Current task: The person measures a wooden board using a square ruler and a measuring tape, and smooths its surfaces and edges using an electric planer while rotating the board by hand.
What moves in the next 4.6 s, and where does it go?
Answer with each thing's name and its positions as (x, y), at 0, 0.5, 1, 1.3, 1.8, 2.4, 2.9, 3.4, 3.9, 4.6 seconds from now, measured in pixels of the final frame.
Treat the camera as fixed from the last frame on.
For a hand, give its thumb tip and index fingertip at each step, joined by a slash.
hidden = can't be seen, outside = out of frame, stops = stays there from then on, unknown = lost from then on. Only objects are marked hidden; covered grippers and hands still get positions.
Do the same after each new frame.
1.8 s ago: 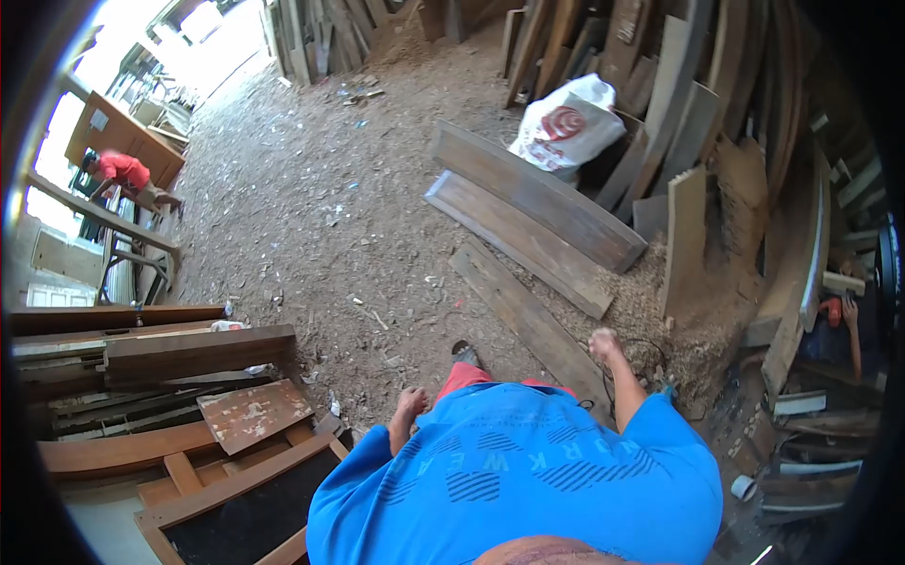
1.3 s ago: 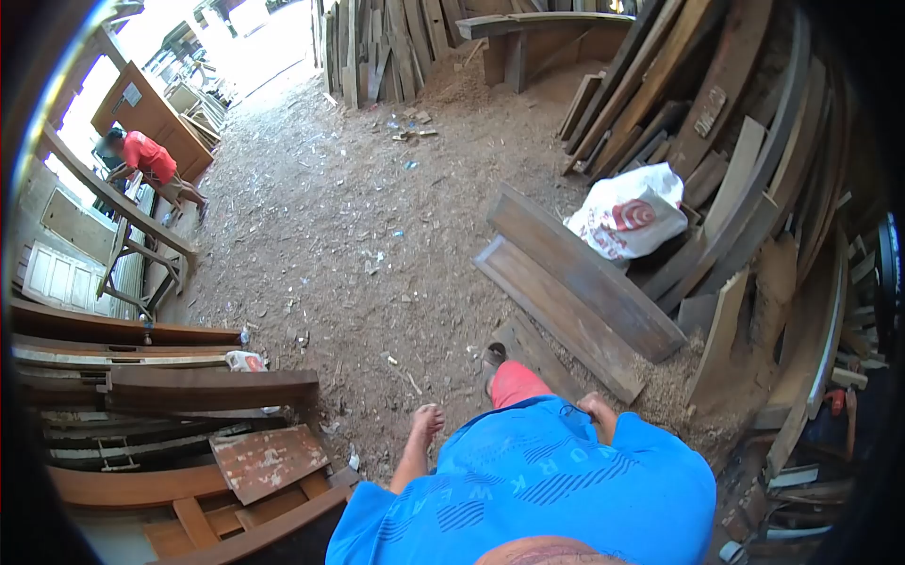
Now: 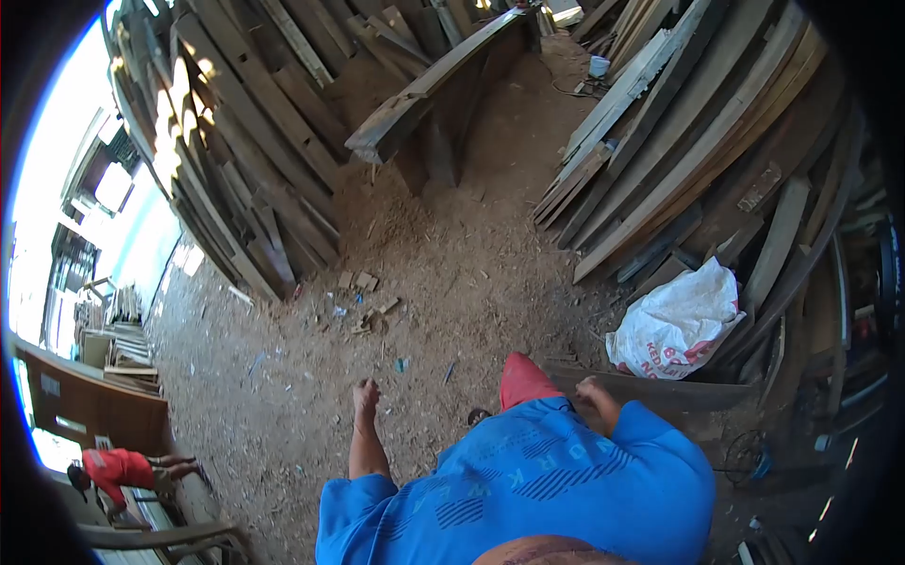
left hand: (373, 378)/(372, 377) (441, 273)/(437, 277) (430, 124)/(417, 115) (435, 87)/(425, 80) (446, 76)/(435, 68) (482, 40)/(473, 38) (508, 23)/(500, 20) (511, 16)/(501, 15) (514, 14)/(519, 21) (522, 3)/(525, 5)
right hand: (574, 387)/(575, 393) (554, 238)/(553, 244) (519, 131)/(519, 136) (548, 176)/(552, 178) (541, 82)/(540, 84) (540, 47)/(540, 50) (571, 63)/(569, 63) (554, 8)/(556, 11) outside outside

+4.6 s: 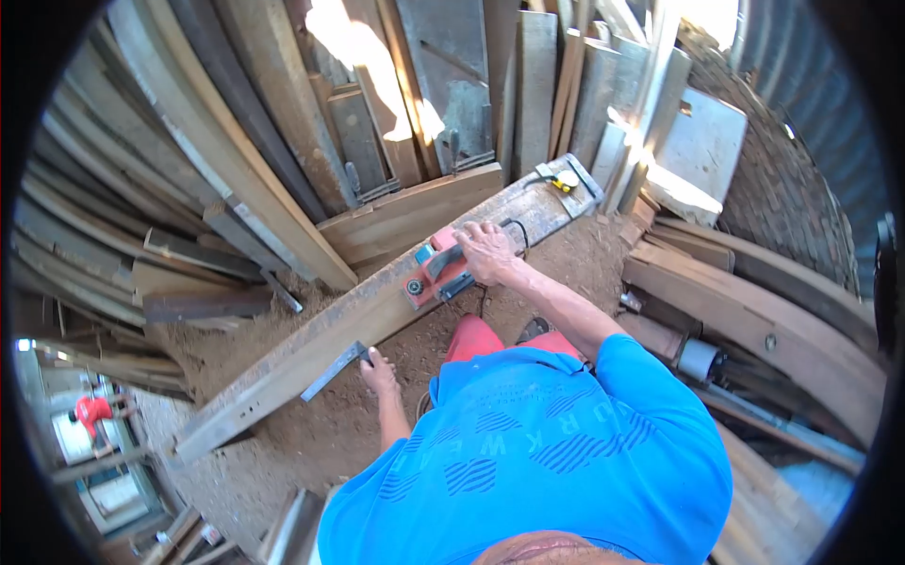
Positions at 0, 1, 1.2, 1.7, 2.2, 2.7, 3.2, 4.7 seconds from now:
long wooden board with mortises: (311, 366) (311, 366) (311, 366) (311, 366) (311, 366) (311, 366) (353, 362) (416, 493)
metal square ruler with black handle: (337, 369) (439, 352) (467, 303) (473, 305) (438, 274) (423, 210) (455, 237) (356, 492)
red electric planer: (443, 267) (523, 186) (521, 188) (511, 193) (508, 192) (508, 192) (508, 192) hidden
left hand: (371, 349)/(377, 355) (453, 314)/(454, 324) (475, 285)/(478, 297) (471, 297)/(479, 301) (469, 283)/(467, 280) (486, 257)/(488, 268) (488, 272)/(487, 279) (528, 464)/(525, 434)
right hand: (474, 258)/(462, 235) (530, 189)/(530, 181) (530, 191)/(527, 180) (517, 182)/(511, 157) (461, 261)/(460, 255) (452, 233)/(455, 227) (480, 262)/(483, 250) (371, 442)/(362, 440)

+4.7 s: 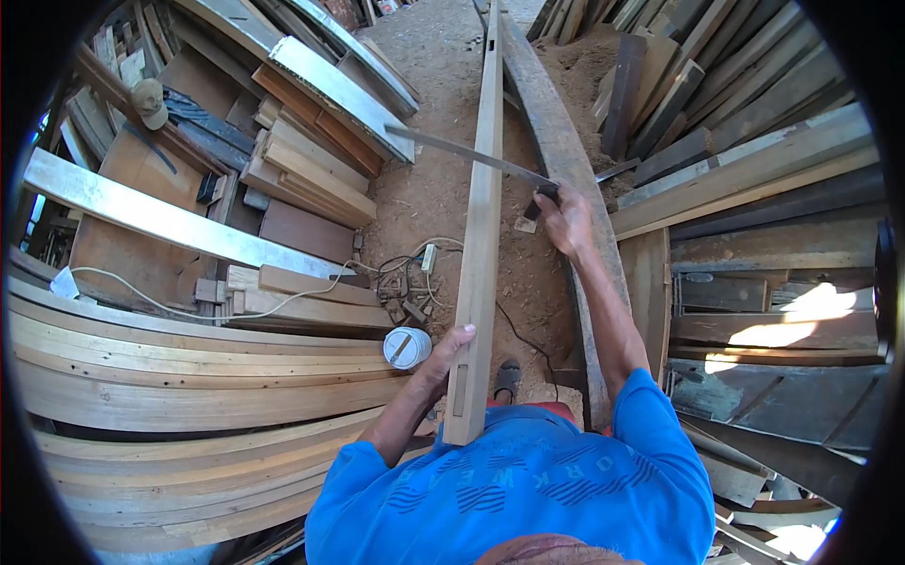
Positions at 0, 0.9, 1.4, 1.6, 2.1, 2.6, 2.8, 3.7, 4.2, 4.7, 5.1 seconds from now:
long wooden board with mortises: (484, 212) (502, 249) (509, 261) (510, 260) (499, 225) (469, 222) (485, 228) (462, 228) (484, 211) (630, 136) (641, 119)
metal square ruler with black handle: (484, 158) (463, 198) (475, 228) (480, 228) (500, 179) (472, 129) (460, 130) (578, 167) (624, 300) (636, 335) (640, 345)
left hand: (470, 326)/(486, 335) (488, 327)/(484, 310) (500, 324)/(502, 307) (503, 323)/(502, 304) (489, 336)/(514, 352) (428, 440)/(438, 411) (442, 474)/(451, 441) (403, 395)/(451, 380) (470, 284)/(541, 284) (609, 142)/(690, 121) (636, 136)/(682, 114)
right hand: (542, 198)/(545, 192) (525, 222)/(523, 216) (531, 244)/(530, 236) (532, 243)/(532, 236) (545, 206)/(548, 203) (520, 158)/(522, 154) (511, 151)/(511, 147) (574, 208)/(581, 205) (613, 356)/(613, 339) (628, 359)/(634, 353) (652, 398)/(657, 396)

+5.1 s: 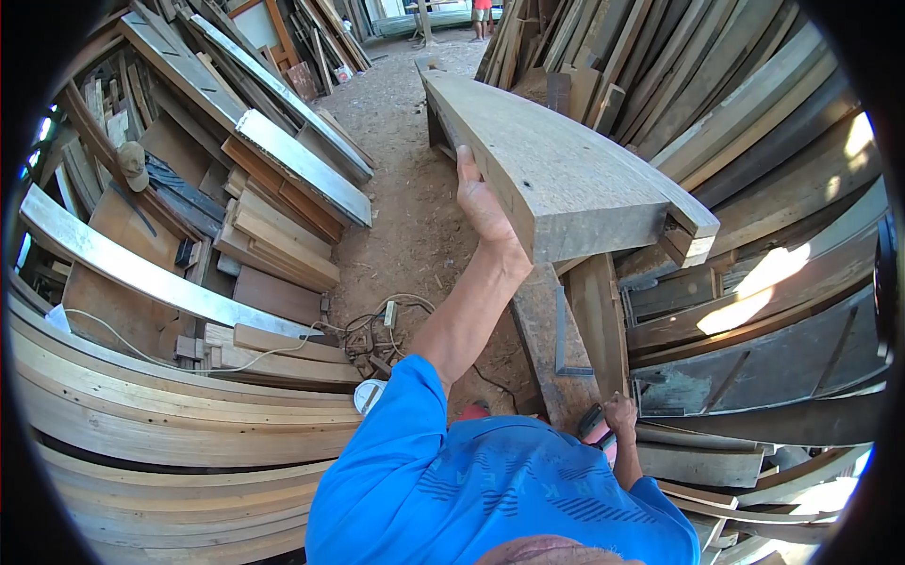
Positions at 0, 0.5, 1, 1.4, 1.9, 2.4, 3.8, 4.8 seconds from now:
long wooden board with mortises: (544, 148) (535, 170) (503, 191) (518, 163) (511, 172) (497, 166) (510, 289) (448, 296)
metal square ruler with black handle: (560, 339) (560, 339) (560, 339) (560, 339) (560, 339) (560, 339) (560, 339) (581, 309)
left hand: (461, 155)/(511, 127) (463, 175)/(516, 152) (471, 167)/(532, 176) (510, 177)/(487, 144) (481, 190)/(476, 150) (480, 200)/(487, 178) (541, 363)/(525, 355) (443, 356)/(423, 327)
right hand: (609, 403)/(614, 401) (612, 384)/(638, 367) (539, 308)/(590, 248) (520, 270)/(560, 229) (487, 287)/(553, 219) (477, 287)/(554, 211) (603, 434)/(626, 434) (587, 347)/(589, 344)

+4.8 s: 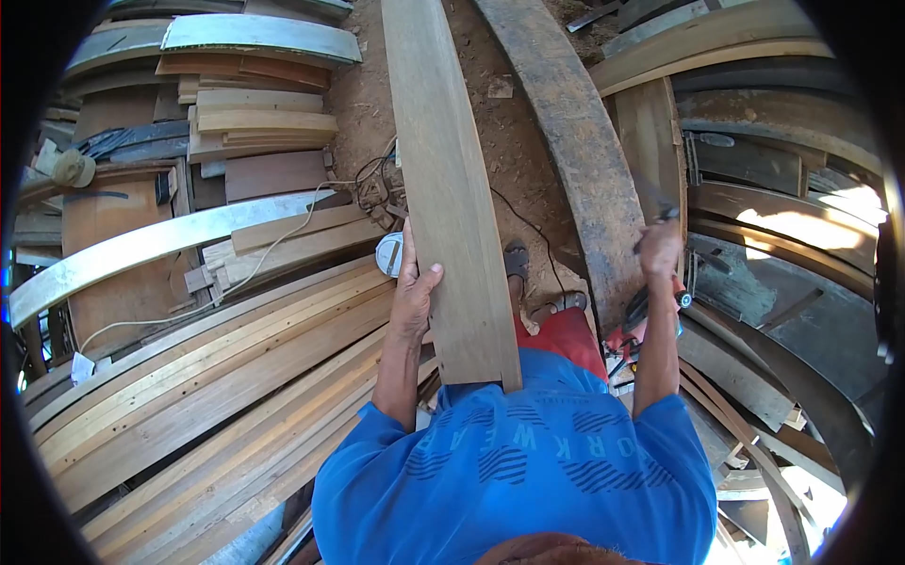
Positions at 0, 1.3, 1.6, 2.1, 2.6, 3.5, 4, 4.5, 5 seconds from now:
long wooden board with mortises: (443, 169) (428, 174) (433, 168) (427, 127) (433, 92) (381, 127) (376, 137) (366, 131) (443, 198)
metal square ruler with black handle: (656, 201) (448, 186) (472, 185) (501, 6) (524, 293) (343, 35) (289, 87) outside (685, 266)
left hand: (444, 271)/(413, 220) (430, 271)/(397, 226) (434, 270)/(400, 225) (440, 263)/(433, 238) (428, 246)/(464, 228) (400, 295)/(425, 256) (406, 288)/(394, 228) (382, 278)/(422, 264) (407, 242)/(503, 217)
right hand: (649, 222)/(651, 218) (593, 210)/(585, 221) (595, 211)/(587, 221) (640, 194)/(636, 194) (510, 298)/(529, 289) (502, 45)/(503, 31) (409, 55)/(409, 46) (505, 54)/(519, 47) (622, 260)/(620, 249)

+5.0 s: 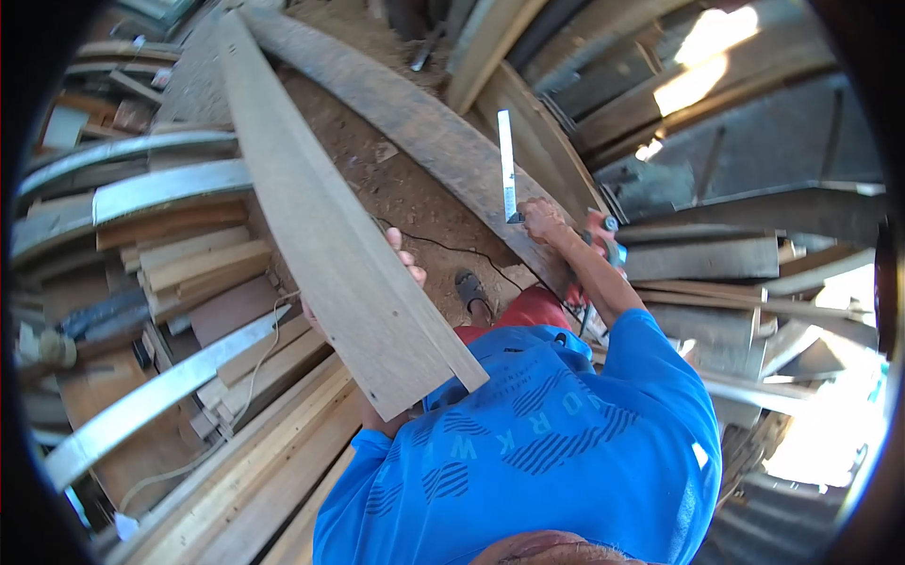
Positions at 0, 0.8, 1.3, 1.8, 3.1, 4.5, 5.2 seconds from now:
long wooden board with mortises: (322, 233) (415, 199) (447, 188) (395, 138) (193, 112) (133, 196) (348, 150)
metal square ruler with black handle: (508, 172) (649, 288) (637, 293) (634, 286) hidden (646, 281) (646, 281)
left hand: (313, 274)/(369, 226) (380, 165)/(466, 133) (403, 149)/(498, 127) (301, 151)/(377, 75) (134, 146)/(220, 66) (131, 227)/(180, 153) (433, 245)/(420, 216)
right hand: (530, 224)/(523, 217) (646, 316)/(644, 311) (612, 324)/(608, 329) (604, 340)/(609, 344) (281, 367)/(340, 145) (264, 391)/(203, 278) (529, 272)/(527, 235)

